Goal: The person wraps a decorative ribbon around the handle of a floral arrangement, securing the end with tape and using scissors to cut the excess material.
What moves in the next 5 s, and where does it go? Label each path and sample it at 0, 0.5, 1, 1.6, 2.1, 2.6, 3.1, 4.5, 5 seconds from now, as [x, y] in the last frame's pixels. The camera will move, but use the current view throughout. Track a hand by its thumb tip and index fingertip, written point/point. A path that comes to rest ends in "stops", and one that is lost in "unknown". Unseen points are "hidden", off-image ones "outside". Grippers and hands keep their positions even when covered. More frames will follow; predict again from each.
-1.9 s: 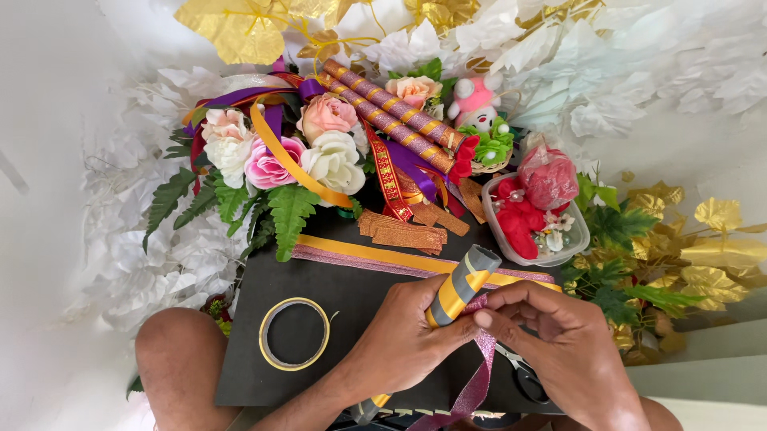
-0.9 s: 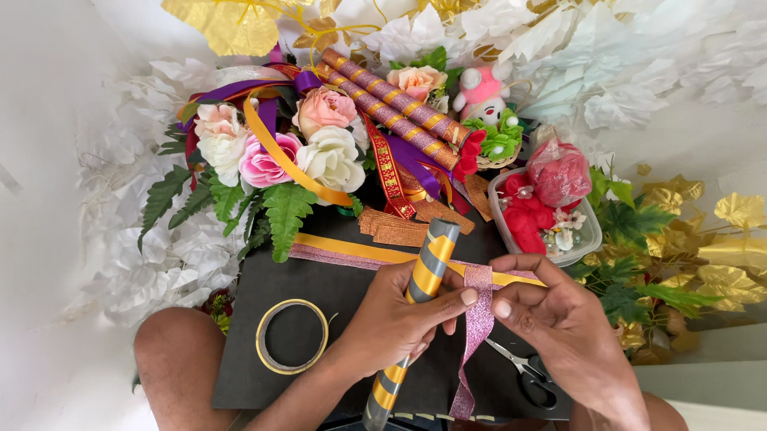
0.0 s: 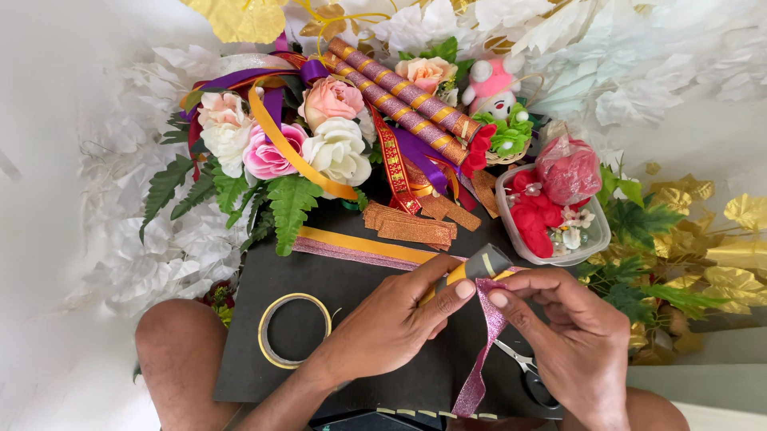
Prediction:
grey tube with yellow spiral stripes: [410, 318] [404, 315] [405, 314] [405, 312] [406, 313] [406, 317] [402, 315] [412, 348] [398, 337]
pink glitter ribbon: [485, 350] [470, 348] [473, 345] [471, 344] [470, 346] [470, 346] [467, 347] [468, 392] [467, 375]
small piece of tape: [487, 415] [487, 415] [487, 415] [487, 415] [487, 415] [487, 415] [487, 415] [494, 416] [510, 336]
left hand: [471, 284]/[463, 299] [471, 288]/[468, 276] [473, 289]/[465, 275] [476, 292]/[462, 270] [475, 291]/[459, 273] [473, 294]/[469, 282] [471, 290]/[477, 278] [490, 356]/[454, 352] [482, 339]/[439, 343]
right hand: [493, 304]/[501, 283] [482, 292]/[497, 286] [487, 290]/[511, 257] [490, 288]/[502, 266] [491, 288]/[502, 268] [492, 296]/[503, 275] [489, 296]/[503, 277] [504, 416]/[502, 419] [526, 338]/[528, 340]

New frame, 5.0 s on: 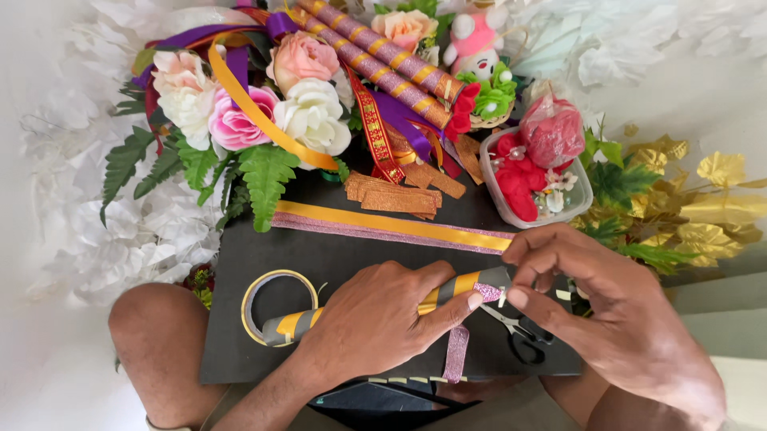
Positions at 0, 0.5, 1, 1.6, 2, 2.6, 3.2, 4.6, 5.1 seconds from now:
grey tube with yellow spiral stripes: [387, 306] [384, 289] [383, 290] [381, 288] [379, 289] [381, 290] stops
pink glitter ribbon: [458, 339] [459, 314] [460, 314] [458, 311] [457, 311] [459, 313] [459, 314] [453, 312] [451, 313]
small piece of tape: [502, 297] hidden hidden hidden [470, 253] [473, 253] [472, 251] [490, 250] [482, 253]
left hand: [472, 302]/[429, 309] [466, 280]/[422, 293] [465, 281]/[425, 288] [462, 273]/[423, 284] [460, 273]/[423, 283] [463, 275]/[425, 281] [466, 276]/[435, 260] unknown
right hand: [516, 298]/[518, 301] [480, 262]/[481, 267] [474, 265]/[485, 268] [477, 259]/[475, 252] [476, 270]/[469, 244] [473, 268]/[466, 251] [475, 257]/[472, 247] [489, 267]/[472, 244] [483, 269]/[468, 249]

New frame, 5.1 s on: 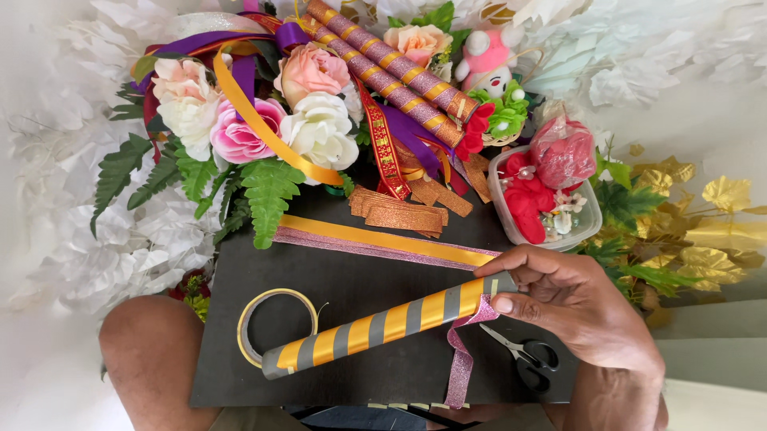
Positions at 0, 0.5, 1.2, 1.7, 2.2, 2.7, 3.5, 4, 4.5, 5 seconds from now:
grey tube with yellow spiral stripes: [388, 324] [397, 319] [389, 316] [385, 312] [385, 314] [387, 314] [420, 324] stops
pink glitter ribbon: [459, 348] [465, 356] [468, 354] [469, 349] [469, 349] [469, 349] [494, 329] [501, 329] [497, 328] [494, 327]
right hand: [494, 304]/[478, 280] [504, 310]/[486, 280] [488, 278]/[474, 270] [480, 289]/[467, 269] [484, 291]/[469, 271] [483, 288]/[467, 266] [477, 282]/[478, 300] [469, 276]/[476, 300] stops

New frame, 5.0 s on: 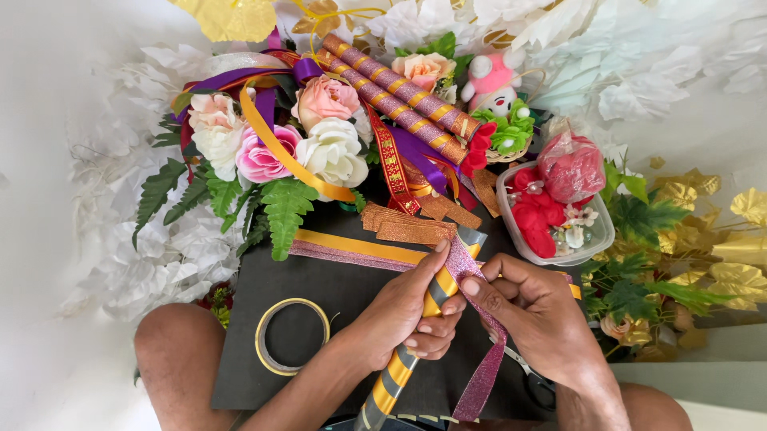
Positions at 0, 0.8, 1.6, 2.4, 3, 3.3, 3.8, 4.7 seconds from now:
grey tube with yellow spiral stripes: [419, 329] [421, 332] [433, 329] [427, 321] [420, 319] [421, 322] [422, 327] [432, 317]
left hand: [448, 237]/[443, 310] [450, 241]/[443, 315] [449, 244]/[466, 325] [455, 248]/[447, 316] [441, 235]/[438, 307] [443, 238]/[439, 310] [447, 240]/[440, 314] [452, 245]/[461, 321]
right hand: [467, 284]/[480, 306] [465, 286]/[477, 307] [470, 287]/[459, 288] [465, 279]/[462, 289] [466, 278]/[474, 302] [466, 280]/[473, 301] [467, 283]/[477, 300] [470, 280]/[458, 278]

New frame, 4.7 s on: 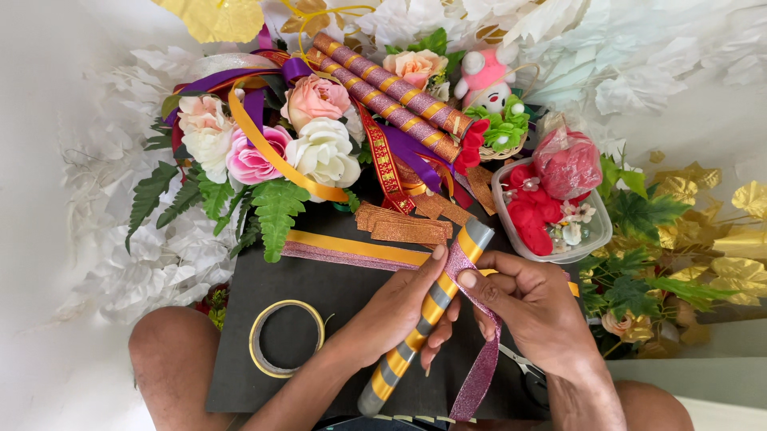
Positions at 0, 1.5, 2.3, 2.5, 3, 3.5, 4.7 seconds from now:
left hand: [444, 245]/[454, 321] [434, 237]/[431, 312] [438, 243]/[430, 318] [439, 245]/[429, 321] [443, 247]/[453, 320] [443, 245]/[437, 317] [436, 240]/[430, 316]
right hand: [463, 280]/[451, 278] [459, 276]/[466, 299] [459, 282]/[465, 286] [456, 285]/[446, 288] [461, 279]/[452, 283] [457, 278]/[448, 278] [457, 282]/[466, 303]

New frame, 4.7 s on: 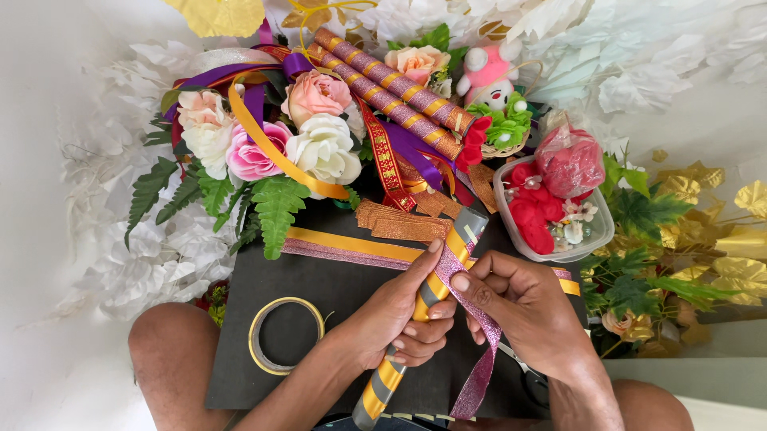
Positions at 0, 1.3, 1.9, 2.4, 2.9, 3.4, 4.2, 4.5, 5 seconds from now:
grey tube with yellow spiral stripes: [418, 318] [425, 305] [418, 303] [420, 307] [421, 313] [424, 316] [426, 299] stops
right hand: [458, 281]/[467, 302] [458, 275]/[452, 285] [458, 276]/[463, 298] [457, 277]/[466, 299] [457, 284]/[466, 294] [458, 286]/[446, 286] [456, 278]/[457, 295] [455, 278]/[458, 303] [455, 279]/[461, 302]

